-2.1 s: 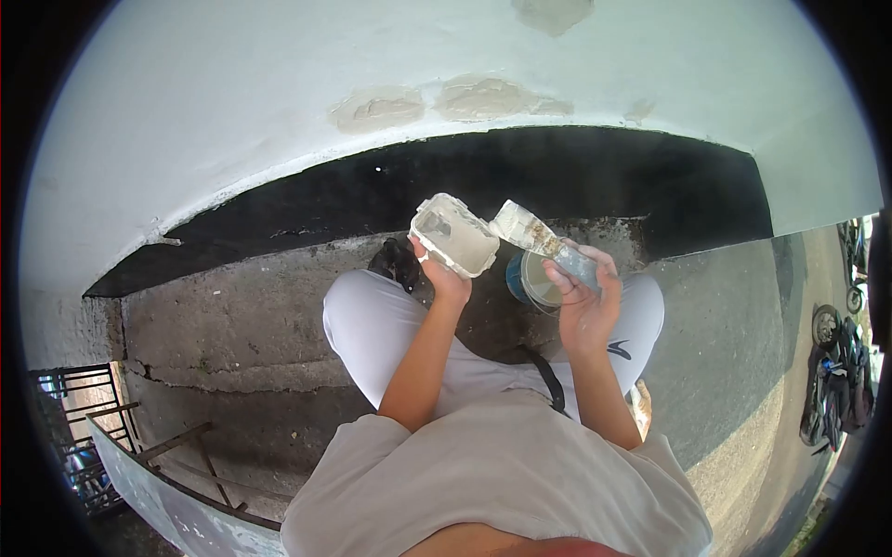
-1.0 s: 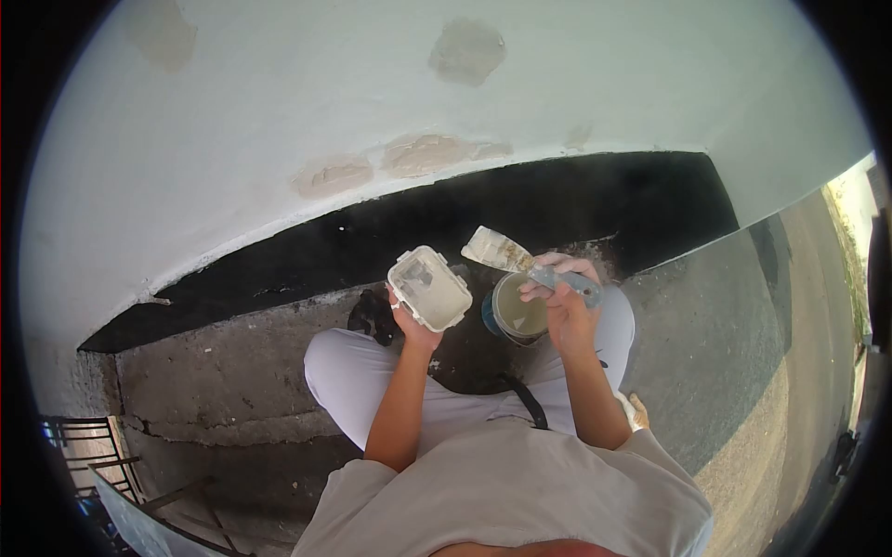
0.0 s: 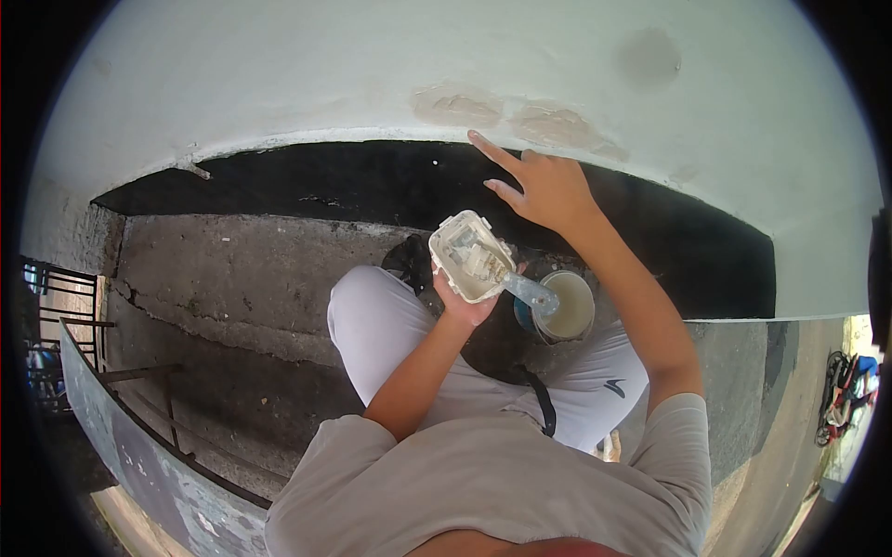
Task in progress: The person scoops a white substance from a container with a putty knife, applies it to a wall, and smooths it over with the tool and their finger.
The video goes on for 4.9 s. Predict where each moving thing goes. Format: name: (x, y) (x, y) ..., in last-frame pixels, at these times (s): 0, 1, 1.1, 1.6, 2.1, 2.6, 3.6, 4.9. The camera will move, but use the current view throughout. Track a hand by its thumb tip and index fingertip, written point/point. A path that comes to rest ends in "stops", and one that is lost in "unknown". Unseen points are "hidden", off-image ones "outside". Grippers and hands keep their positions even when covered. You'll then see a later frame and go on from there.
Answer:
small white rectangular putty container: (472, 256) (472, 253) (473, 253) (469, 254) (467, 253) (462, 250) (454, 245) (465, 247)
putty knife with gray-blue handle: (509, 280) (509, 274) (509, 273) (507, 275) (504, 274) (501, 274) (494, 272) (466, 95)
right hand: (495, 186)/(479, 136) (484, 149)/(455, 109) (486, 149)/(457, 109) (493, 147)/(465, 106) (493, 143)/(464, 100) (492, 148)/(465, 107) (519, 298)/(522, 274) (444, 71)/(484, 78)

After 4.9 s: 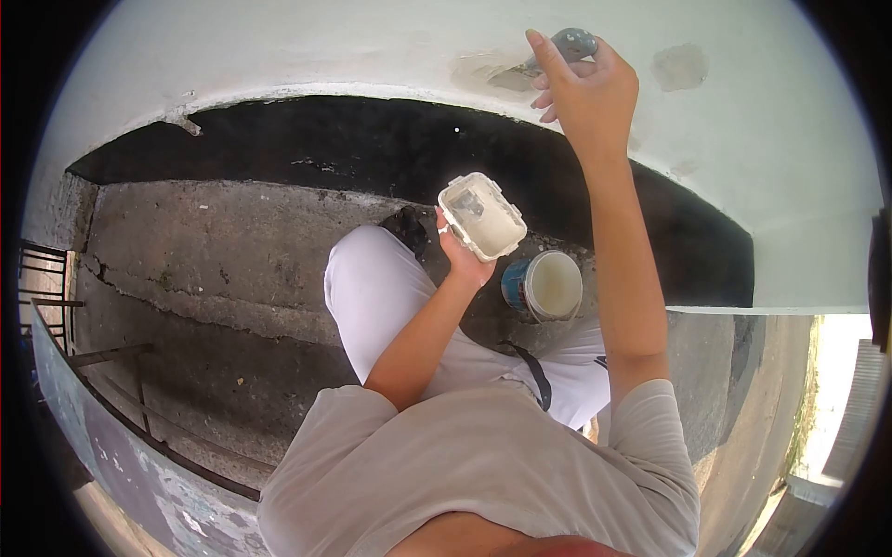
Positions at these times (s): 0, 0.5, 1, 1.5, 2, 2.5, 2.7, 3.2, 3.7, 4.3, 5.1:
small white rectangular putty container: (481, 216) (480, 215) (482, 214) (487, 215) (496, 217) (496, 216) (496, 216) (500, 217) stops
putty knife with gray-blue handle: (537, 65) (554, 48) (560, 56) (551, 58) (539, 66) (522, 60) (531, 52) (535, 62) (550, 64) (537, 102) (558, 119)
left hand: (438, 207)/(472, 185) (437, 205)/(470, 183) (439, 204)/(472, 183) (444, 204)/(476, 184) (455, 204)/(492, 186) (454, 205)/(492, 184) (453, 205)/(489, 185) (455, 205)/(492, 185) (456, 206)/(494, 186) stops
right hand: (528, 38)/(551, 54) (562, 5)/(580, 28) (568, 16)/(585, 40) (573, 23)/(582, 46) (516, 57)/(546, 61) (494, 54)/(528, 57) (510, 35)/(541, 43) (536, 37)/(561, 55) (563, 37)/(582, 58) (581, 120)/(577, 130) (599, 148)/(589, 157)

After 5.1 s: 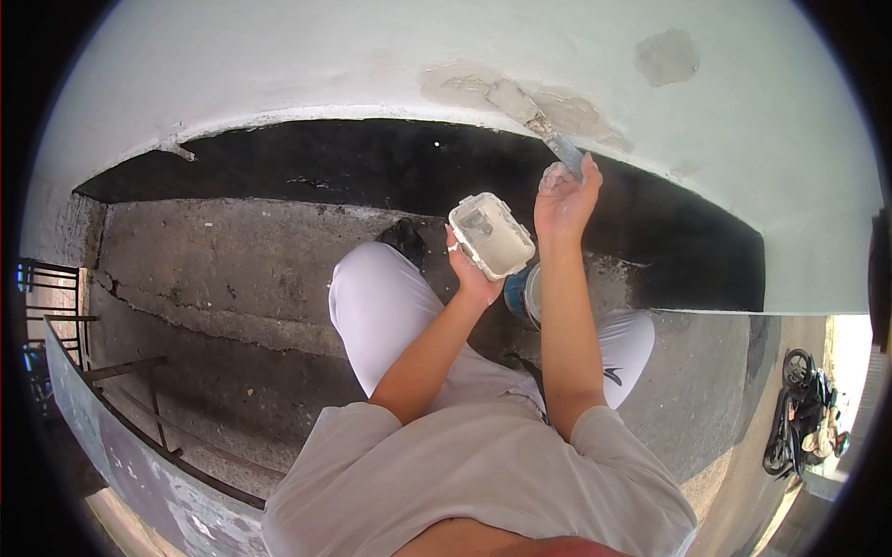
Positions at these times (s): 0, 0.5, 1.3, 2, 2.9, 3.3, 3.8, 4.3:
small white rectangular putty container: (491, 237) (488, 236) (485, 236) (482, 240) (463, 241) (479, 244) (473, 237) (470, 236)
putty knife with gray-blue handle: (541, 125) (547, 125) (538, 122) (557, 134) (501, 265) (511, 240) (532, 244) (541, 140)
right hand: (587, 155)/(577, 164) (591, 154)/(576, 152) (582, 143)/(573, 151) (603, 161)/(593, 169) (508, 282)/(526, 281) (523, 254)/(539, 254) (555, 277)/(568, 277) (560, 179)/(571, 154)

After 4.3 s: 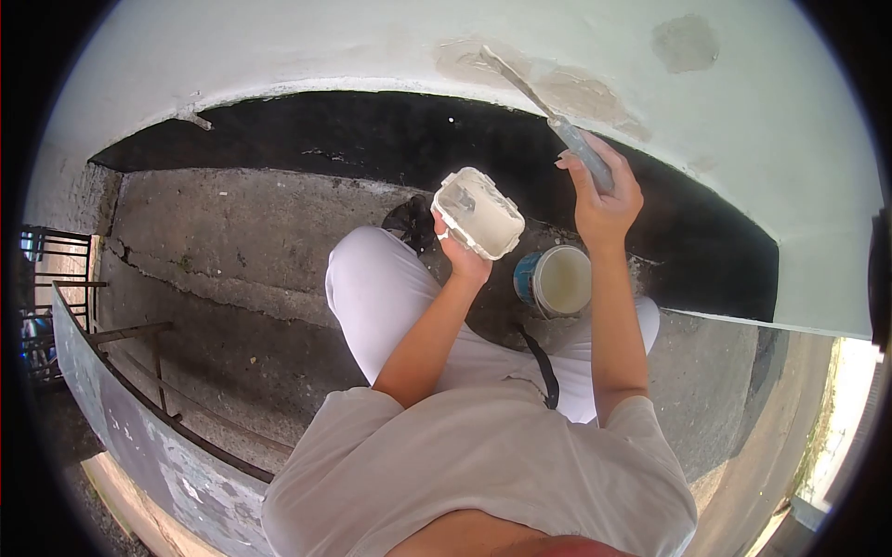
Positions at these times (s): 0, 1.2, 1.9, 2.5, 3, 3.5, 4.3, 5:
putty knife with gray-blue handle: (552, 117) (529, 86) (544, 92) (527, 85) (541, 81) (544, 75) (500, 20) (500, 23)
right hand: (569, 157)/(582, 133) (552, 114)/(567, 95) (558, 115)/(581, 108) (549, 105)/(571, 93) (566, 98)/(583, 82) (579, 79)/(597, 65) (502, 5)/outside (505, 4)/outside

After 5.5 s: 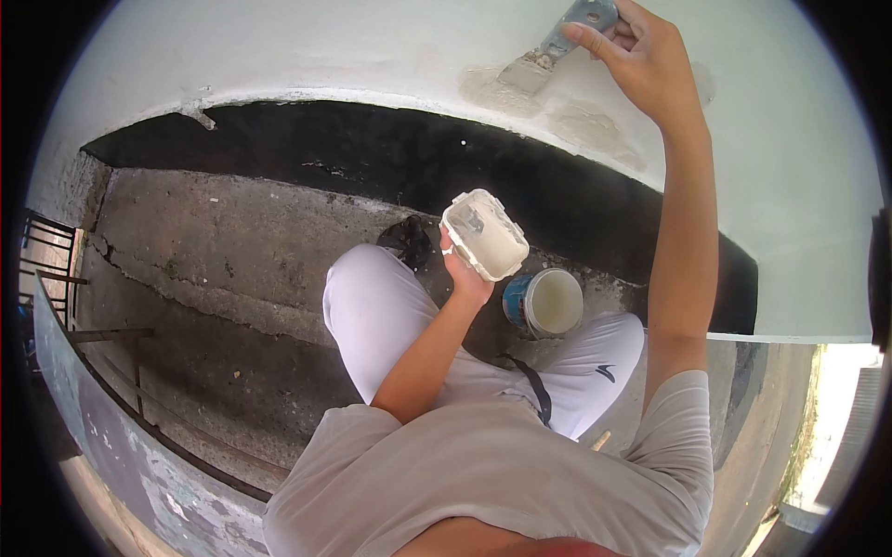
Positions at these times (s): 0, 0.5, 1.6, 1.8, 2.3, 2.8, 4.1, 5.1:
putty knife with gray-blue handle: (551, 50) (537, 49) (537, 68) (577, 77) (556, 59) (553, 55) (553, 63) (569, 68)
right hand: (571, 29)/(594, 25) (557, 31)/(574, 25) (565, 49)/(580, 51) (613, 73)/(620, 75) (570, 53)/(601, 55) (568, 38)/(594, 34) (566, 49)/(585, 42) (599, 53)/(616, 54)

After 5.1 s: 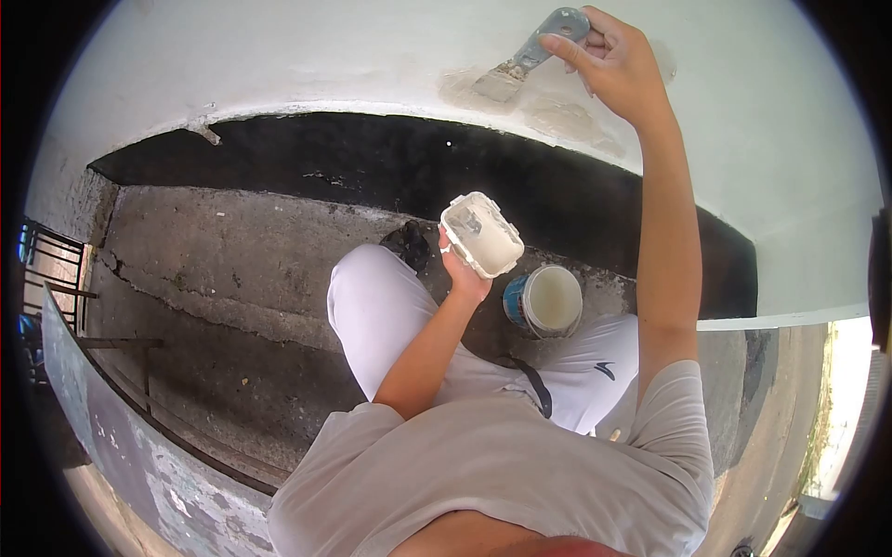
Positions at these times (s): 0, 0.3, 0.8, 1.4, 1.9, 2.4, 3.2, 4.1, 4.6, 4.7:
small white rectangular putty container: (482, 235) (481, 233) (479, 231) (480, 234) (498, 245) (494, 242) (488, 236) stops
putty knife with gray-blue handle: (524, 60) (494, 69) (481, 61) (622, 211) (559, 256) (600, 147) (592, 205) (610, 145) (616, 146) (605, 142)
left hand: (440, 224)/(473, 203) (439, 222)/(472, 202) (439, 221)/(473, 200) (441, 221)/(472, 204) (465, 220)/(499, 211) (462, 222)/(492, 212) (457, 216)/(488, 206) stops
right hand: (548, 43)/(567, 42) (493, 52)/(515, 35) (484, 49)/(505, 38) (677, 229)/(654, 216) (603, 269)/(588, 270) (635, 171)/(627, 165) (635, 226)/(626, 219) (647, 173)/(637, 165) (651, 176)/(645, 165) (640, 169)/(636, 160)

